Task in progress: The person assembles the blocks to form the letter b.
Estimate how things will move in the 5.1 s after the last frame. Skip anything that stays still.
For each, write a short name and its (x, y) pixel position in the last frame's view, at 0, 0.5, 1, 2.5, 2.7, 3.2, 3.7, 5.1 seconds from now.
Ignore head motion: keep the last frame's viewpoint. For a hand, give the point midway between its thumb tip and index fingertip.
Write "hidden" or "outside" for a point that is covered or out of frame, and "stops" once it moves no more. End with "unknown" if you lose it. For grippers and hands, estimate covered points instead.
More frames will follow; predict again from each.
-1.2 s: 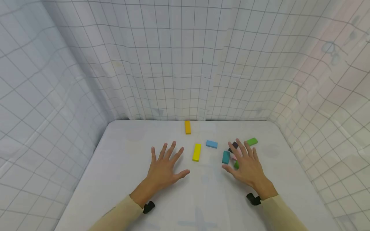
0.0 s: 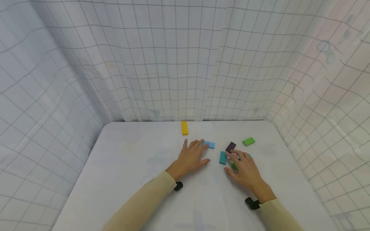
light blue block: (209, 145) (209, 145) (209, 145) (184, 166) (182, 170) (183, 173) (183, 178) (184, 180)
left hand: (203, 152) (203, 145) (203, 145) (178, 167) (176, 172) (178, 173) (179, 179) (177, 183)

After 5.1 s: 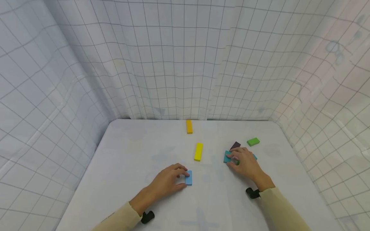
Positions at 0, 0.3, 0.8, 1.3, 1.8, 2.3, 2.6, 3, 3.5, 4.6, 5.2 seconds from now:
teal block: (227, 157) (227, 157) (227, 157) (226, 156) (217, 154) (201, 157) (193, 160) (189, 162) (190, 163) stops
right hand: (222, 160) (222, 160) (222, 160) (221, 159) (211, 158) (195, 161) (187, 163) (184, 165) stops

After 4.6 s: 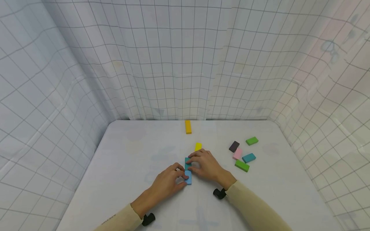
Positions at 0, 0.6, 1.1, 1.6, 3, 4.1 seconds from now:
right hand: (182, 166) (182, 166) (182, 164) (189, 156) stops

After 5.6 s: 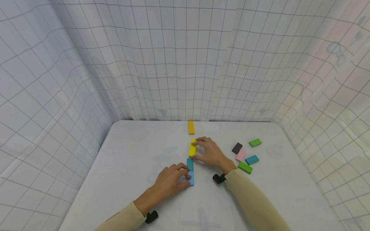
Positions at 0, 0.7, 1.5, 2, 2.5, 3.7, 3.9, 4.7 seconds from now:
right hand: (186, 150) (185, 151) (183, 151) (183, 152) (184, 152) (186, 134) (186, 131) (183, 128)

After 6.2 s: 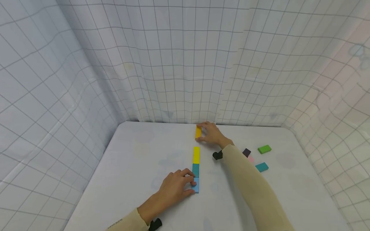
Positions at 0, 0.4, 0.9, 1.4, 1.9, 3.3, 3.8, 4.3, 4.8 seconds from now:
right hand: (191, 132) (191, 135) (189, 138) (189, 139) (190, 139) (190, 141) (199, 143) (213, 147) (229, 150)

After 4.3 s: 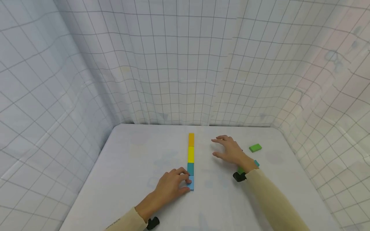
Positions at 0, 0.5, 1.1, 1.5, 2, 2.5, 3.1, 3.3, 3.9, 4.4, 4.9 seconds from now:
black block: (237, 152) (237, 152) (237, 153) (236, 154) (235, 153) (233, 152) (224, 151) (220, 151) (210, 152) (204, 152) (202, 153)
right hand: (207, 147) (222, 149) (227, 154) (228, 155) (227, 155) (225, 154) (215, 153) (211, 153) (201, 154) (195, 154) (193, 155)

